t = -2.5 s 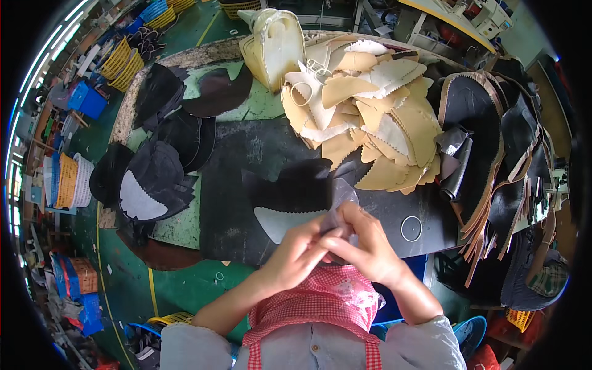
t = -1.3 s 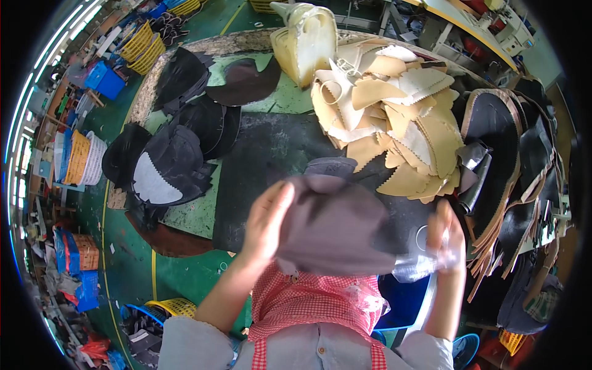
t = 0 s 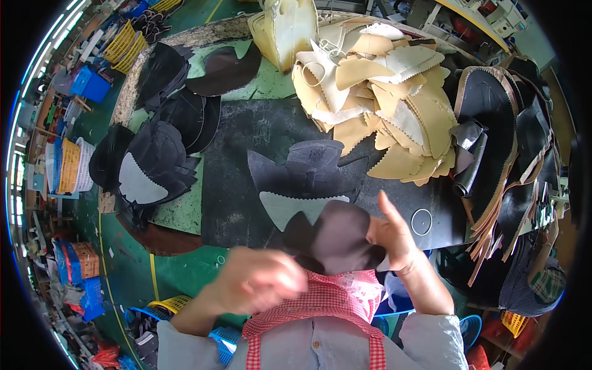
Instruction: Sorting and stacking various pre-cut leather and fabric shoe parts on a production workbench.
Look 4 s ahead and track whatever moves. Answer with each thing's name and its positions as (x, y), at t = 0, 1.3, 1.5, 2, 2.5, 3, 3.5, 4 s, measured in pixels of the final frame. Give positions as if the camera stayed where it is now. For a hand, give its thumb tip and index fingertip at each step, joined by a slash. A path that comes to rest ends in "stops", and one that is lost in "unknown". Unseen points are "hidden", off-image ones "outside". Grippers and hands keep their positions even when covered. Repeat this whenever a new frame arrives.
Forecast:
brown fabric shoe lining: (335, 238) (303, 192) (295, 177) (306, 183) (314, 181) (244, 98) (220, 67) (210, 59)
black shoe upper with white toe: (303, 180) (303, 180) (303, 180) (303, 180) (264, 109) (227, 45) (212, 50) hidden
left hand: (279, 299)/(297, 288) (266, 167)/(255, 167) (336, 233)/(320, 172) (336, 277)/(362, 242) (313, 168)/(286, 128) (210, 68)/(204, 42) (231, 88)/(238, 67) (257, 67)/(238, 55)
right hand: (383, 188)/(329, 213) (324, 159)/(332, 149) (324, 161)/(332, 149) (367, 173)/(371, 158) (343, 198)/(365, 151) (368, 206)/(369, 181) (370, 208)/(366, 191) (373, 206)/(367, 195)

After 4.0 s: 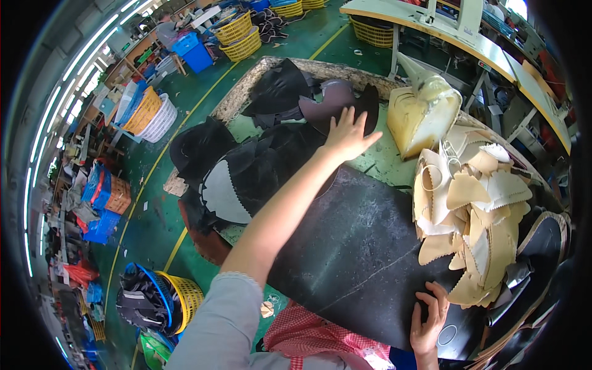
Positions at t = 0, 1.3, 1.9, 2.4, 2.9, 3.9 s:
brown fabric shoe lining: (335, 106) (345, 113) stops
stack of black uppers with white toes: (242, 180) (242, 180) (256, 182) (250, 190) (346, 172) (366, 187)
stack of shiny film-backed linings: (513, 282) (513, 282) (513, 282) (513, 282) (513, 282) (484, 229)
left hand: (376, 135)/(361, 113) (382, 296)/(361, 306) (248, 175)/(233, 161) (242, 180)/(227, 166) (315, 169)/(307, 144) (350, 213)/(369, 202)
right hand: (418, 307)/(419, 297) (390, 286)/(388, 289) (418, 357)/(421, 352) (425, 331)/(428, 326) (442, 321)/(444, 310) (501, 245)/(504, 245)

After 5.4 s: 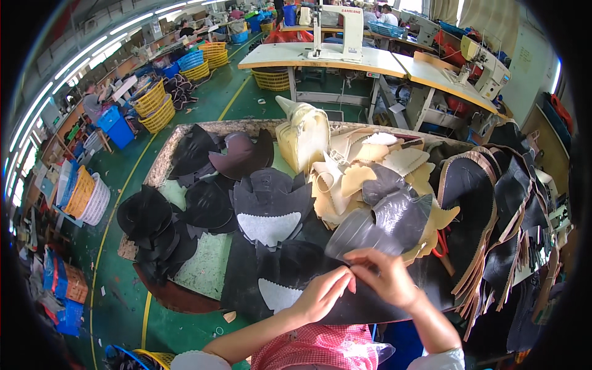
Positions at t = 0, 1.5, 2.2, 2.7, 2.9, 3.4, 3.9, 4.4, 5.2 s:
brown fabric shoe lining: (359, 240) (352, 289) (323, 283) (339, 284) (323, 303) (334, 308) (304, 328) (294, 286) (295, 279)
clear backing film: (359, 236) (356, 278) (342, 267) (388, 278) (389, 326) hidden hidden hidden hidden
left hand: (348, 279)/(348, 286) (340, 299)/(348, 299) (322, 251)/(331, 259) (318, 260)/(340, 263) (294, 263)/(314, 271) (325, 368)/(346, 333) (274, 309)/(274, 305) (264, 265)/(255, 267) (315, 347)/(338, 322)
right hand: (355, 271)/(352, 261) (366, 260)/(368, 272) (339, 310)/(332, 289) (409, 251)/(397, 260) (404, 333)/(397, 333) (369, 266)/(325, 286) (319, 326)/(321, 317) (313, 271)/(322, 262) (345, 280)/(351, 266)

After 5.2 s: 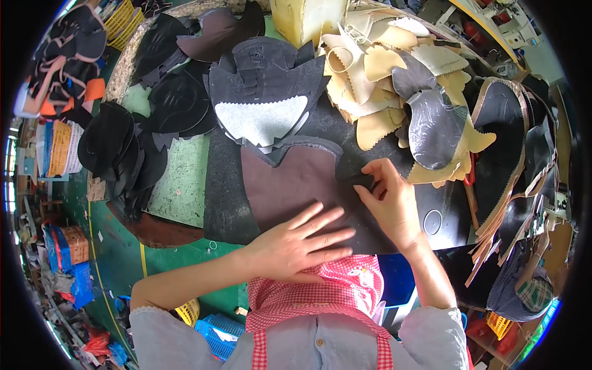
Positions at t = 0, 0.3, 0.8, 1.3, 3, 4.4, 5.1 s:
brown fabric shoe lining: (296, 190) (312, 194) (250, 168) stops
brown fabric shoe lining: hidden hidden (433, 127) (431, 120) (376, 181) (351, 235) (302, 209)
black shoe upper with white toe: hidden hidden (266, 80) (264, 79) (314, 147) stops
clear backing film: hidden hidden (435, 127) (433, 120) (370, 198) hidden hidden
left hand: (324, 283)/(351, 251) (313, 200)/(307, 144) (264, 134)/(265, 105) (252, 121)/(258, 103) (353, 226)/(364, 220) (281, 220)/(309, 230) (256, 199)/(246, 203)
right hand: (360, 194)/(369, 175) (329, 235)/(354, 177) (437, 163)/(438, 158) (437, 151)/(437, 146) (393, 185)/(386, 199) (382, 219)/(344, 228) (340, 204)/(351, 200)

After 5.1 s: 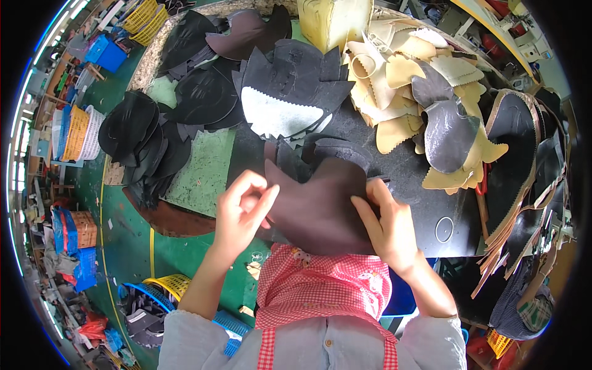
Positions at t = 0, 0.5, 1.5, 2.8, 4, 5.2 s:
brown fabric shoe lining: (319, 207) (323, 200) (334, 191) (328, 198) stops
brown fabric shoe lining: hidden hidden hidden (447, 132) (384, 192) (387, 216)
black shoe upper with white toe: hidden hidden hidden (297, 81) (348, 187) (348, 187)
clear backing film: hidden hidden hidden (447, 132) (381, 180) (398, 194)
left hand: (276, 194)/(266, 197) (283, 176)/(272, 176) (345, 254)/(359, 209) (283, 143)/(291, 102) (370, 211)/(365, 218) (364, 214)/(364, 201)
right hand: (356, 204)/(367, 201) (354, 187)/(364, 185) (389, 197)/(399, 186) (443, 169)/(442, 152) (387, 217)/(380, 206) (415, 174)/(420, 189)

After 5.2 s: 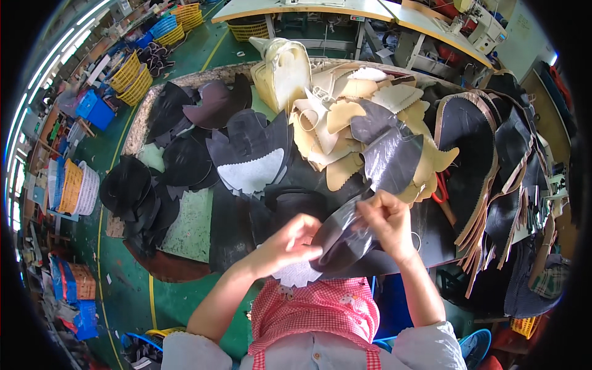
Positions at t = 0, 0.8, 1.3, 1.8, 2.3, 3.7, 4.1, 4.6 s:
brown fabric shoe lining: (342, 242) (306, 235) (335, 262) (295, 284) (289, 242) (300, 224) (302, 240) (302, 240)
clear backing film: (350, 222) (406, 244) hidden hidden hidden hidden hidden hidden
black shoe upper with white toe: hidden hidden hidden hidden hidden (257, 151) (257, 151) (224, 139)
left hand: (321, 244)/(321, 233) (265, 194)/(286, 197) (305, 318)/(316, 294) (269, 265)/(267, 257) (258, 226)/(250, 229) (302, 253)/(278, 201) (266, 203)/(260, 167) (207, 167)/(212, 152)
right hand: (361, 202)/(370, 213) (425, 229)/(403, 233) (368, 227)/(326, 245) (326, 266)/(325, 256) (315, 219)/(322, 214) (298, 268)/(307, 216) (388, 197)/(381, 182) (394, 199)/(388, 185)

